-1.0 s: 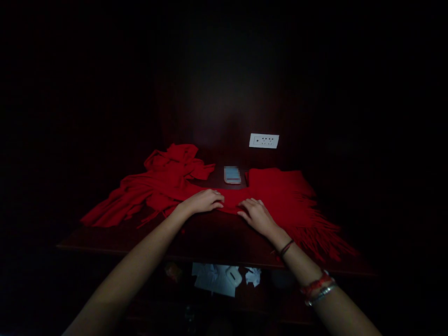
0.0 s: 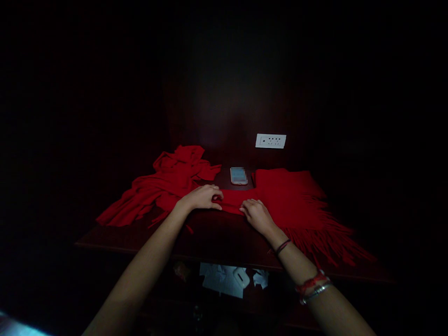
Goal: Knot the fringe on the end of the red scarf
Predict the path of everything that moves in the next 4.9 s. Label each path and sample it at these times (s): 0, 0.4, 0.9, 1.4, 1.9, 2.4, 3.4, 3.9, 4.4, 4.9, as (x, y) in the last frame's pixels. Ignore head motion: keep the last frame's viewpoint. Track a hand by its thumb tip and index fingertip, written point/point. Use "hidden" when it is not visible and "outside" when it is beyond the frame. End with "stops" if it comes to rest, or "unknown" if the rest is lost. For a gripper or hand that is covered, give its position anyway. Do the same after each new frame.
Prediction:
left hand: (222, 209)/(223, 201) (219, 207)/(215, 204) (225, 211)/(220, 208) (230, 207)/(229, 209) (227, 210)/(224, 210) (230, 213)/(229, 210) (237, 211)/(235, 210) (239, 208)/(236, 210) (242, 209)/(239, 211) (246, 213)/(244, 212)
right hand: (241, 208)/(243, 211) (240, 208)/(242, 211) (240, 208)/(241, 210) (237, 210)/(238, 210) (235, 211)/(235, 209) (236, 209)/(238, 212) (240, 209)/(242, 210) (248, 210)/(249, 212) (255, 213)/(257, 215) (251, 215)/(253, 215)

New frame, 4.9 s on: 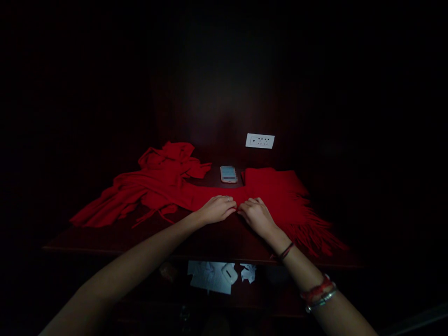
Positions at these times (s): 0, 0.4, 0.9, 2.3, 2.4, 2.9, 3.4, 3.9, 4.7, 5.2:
red fringed scarf: (224, 191) (225, 190) (228, 195) (222, 192) (222, 192) (220, 192) (217, 194) (213, 194) stops
left hand: (236, 210)/(234, 210) (232, 207)/(229, 208) (225, 205)/(223, 205) (218, 200)/(216, 202) (217, 201)/(215, 202) (215, 199)/(213, 201) (213, 196)/(212, 197) (210, 197)/(210, 194) (208, 196)/(206, 198) (210, 196)/(210, 198)
right hand: (240, 211)/(242, 212) (238, 210)/(240, 212) (236, 208)/(237, 209) (221, 204)/(222, 203) (221, 203)/(223, 204) (220, 202)/(221, 203) (217, 205)/(220, 199) (217, 199)/(218, 202) (215, 199)/(215, 202) (212, 200)/(213, 199)

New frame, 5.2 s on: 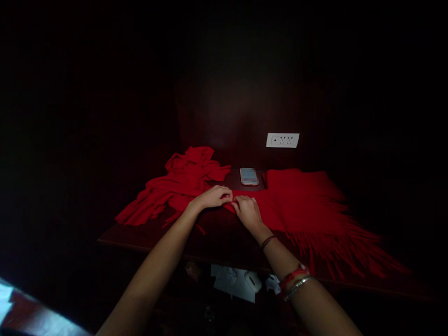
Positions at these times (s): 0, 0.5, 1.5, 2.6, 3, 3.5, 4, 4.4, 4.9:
left hand: (231, 199)/(231, 202) (229, 197)/(228, 199) (230, 196)/(228, 198) (228, 195)/(228, 196) (221, 196)/(227, 196) (227, 196)/(229, 197) (224, 195)/(225, 196) (224, 190)/(224, 192) (219, 189)/(221, 190)

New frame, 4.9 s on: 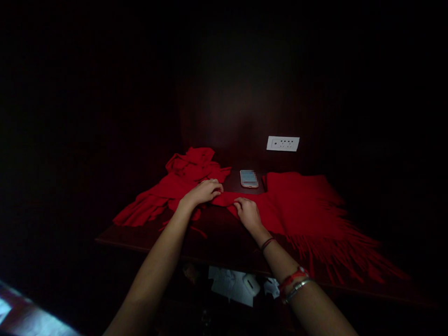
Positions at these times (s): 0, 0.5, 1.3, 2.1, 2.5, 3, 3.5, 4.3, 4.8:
red fringed scarf: (227, 199) (229, 200) (232, 201) (235, 209) (237, 208) (236, 212) stops
left hand: (219, 191)/(222, 192) (228, 196)/(228, 197) (229, 197)/(228, 197) (212, 216)/(216, 214) (217, 219)/(224, 223) (223, 216)/(220, 211) (242, 218)/(236, 203) (236, 225)/(234, 209) (221, 228)/(234, 219)
right hand: (235, 203)/(233, 203) (237, 203)/(236, 201) (237, 202)/(236, 203) (253, 228)/(250, 230) (252, 229)/(250, 231) (259, 242)/(248, 231) (248, 215)/(246, 205) unknown

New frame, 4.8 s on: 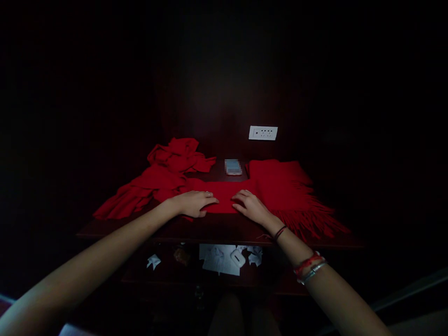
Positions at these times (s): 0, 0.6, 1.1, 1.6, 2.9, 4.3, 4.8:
red fringed scarf: (224, 196) (224, 193) (224, 193) (231, 196) (220, 196) (230, 171) (255, 185)
left hand: (208, 211)/(220, 202) (215, 200)/(215, 203) (214, 203)/(212, 205) (222, 203)/(228, 201) (218, 185)/(220, 180) (249, 151)/(252, 149) (282, 160)/(286, 159)
right hand: (234, 204)/(231, 198) (237, 207)/(234, 203) (239, 205)/(237, 206) (242, 214)/(235, 212) (228, 211)/(225, 211) (270, 176)/(263, 175) (312, 195)/(301, 191)

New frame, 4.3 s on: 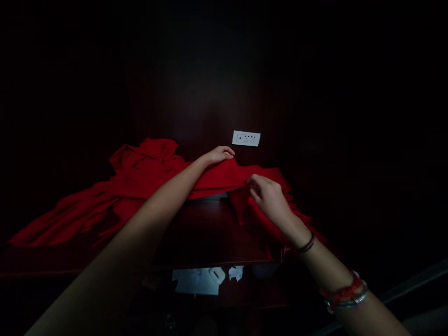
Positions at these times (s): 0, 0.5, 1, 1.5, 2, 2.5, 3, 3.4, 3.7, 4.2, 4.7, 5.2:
red fringed scarf: (210, 179) (237, 195) (236, 202) (239, 203) (230, 194) (225, 198) (217, 198) (216, 199) (217, 198) (217, 200) (216, 192) (217, 190)
left hand: (232, 158)/(235, 156) (265, 168)/(268, 167) (262, 180)/(265, 179) (264, 184)/(266, 179) (222, 212)/(233, 199) (216, 205)/(216, 202) (200, 202)/(207, 199) (200, 198)/(205, 196) (205, 198)/(208, 198) (199, 210)/(208, 207) (234, 217)/(244, 208) (239, 207)/(241, 208)
right hand: (253, 187)/(246, 186) (294, 207)/(283, 202) (294, 215)/(286, 212) (293, 217)/(287, 216) (293, 218)/(289, 218) (258, 209)/(254, 206) (257, 212)/(251, 208) (260, 210)/(254, 206) (261, 209)/(256, 206) (260, 215)/(254, 214) (259, 216)/(254, 215) (258, 216)/(254, 210)

